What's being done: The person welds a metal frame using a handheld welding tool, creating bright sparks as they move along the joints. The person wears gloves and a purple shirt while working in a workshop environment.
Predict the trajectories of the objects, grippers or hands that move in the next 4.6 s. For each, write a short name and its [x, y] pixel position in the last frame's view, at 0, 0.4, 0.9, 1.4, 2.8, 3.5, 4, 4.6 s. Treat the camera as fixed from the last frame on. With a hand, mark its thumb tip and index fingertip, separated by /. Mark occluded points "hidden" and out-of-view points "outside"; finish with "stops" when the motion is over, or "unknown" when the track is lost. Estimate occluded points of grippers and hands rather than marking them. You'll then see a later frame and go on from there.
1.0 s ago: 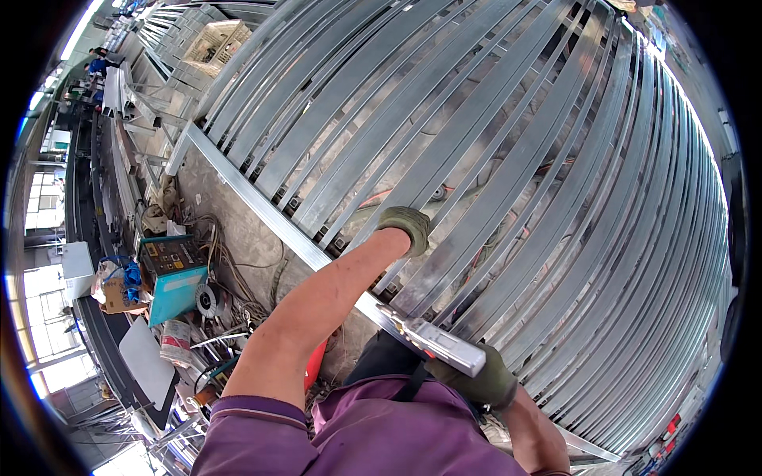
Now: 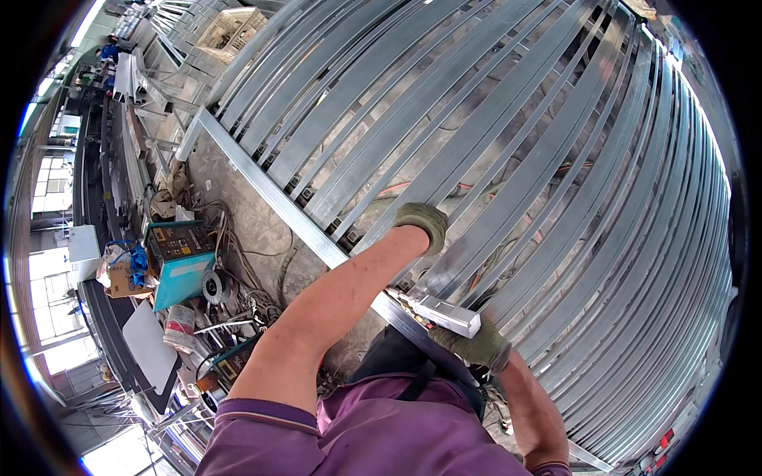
silver handheld laser welding gun: [445, 315] [445, 315] [448, 316] [450, 317] [494, 357] [479, 410] [470, 404] [400, 343]
right hand: [439, 332]/[431, 314] [438, 338]/[432, 317] [447, 322]/[435, 316] [441, 338]/[434, 321] [475, 375]/[483, 359] [458, 416]/[470, 405] [447, 419]/[462, 408] [385, 368]/[406, 352]

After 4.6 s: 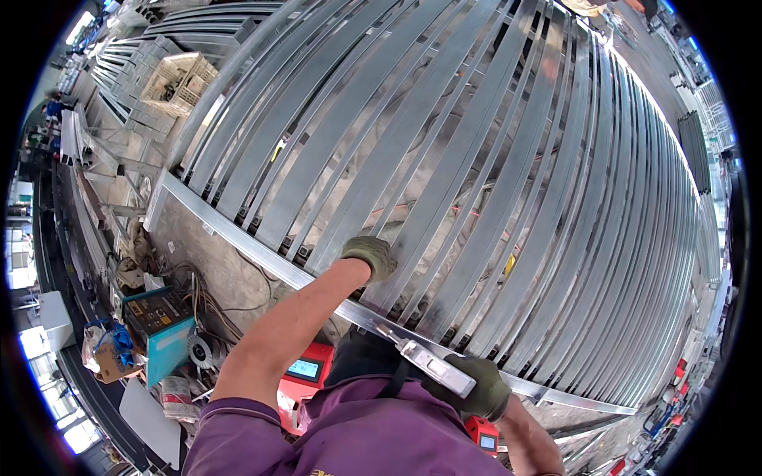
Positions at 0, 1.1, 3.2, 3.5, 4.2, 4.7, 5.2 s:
silver handheld laser welding gun: [433, 365] [425, 308] [430, 313] [432, 313] [435, 316] stops
right hand: [428, 390]/[439, 371] [423, 333]/[418, 320] [425, 334]/[417, 326] [426, 337]/[419, 325] [430, 340]/[424, 326] [433, 341]/[426, 327] [437, 333]/[428, 328]

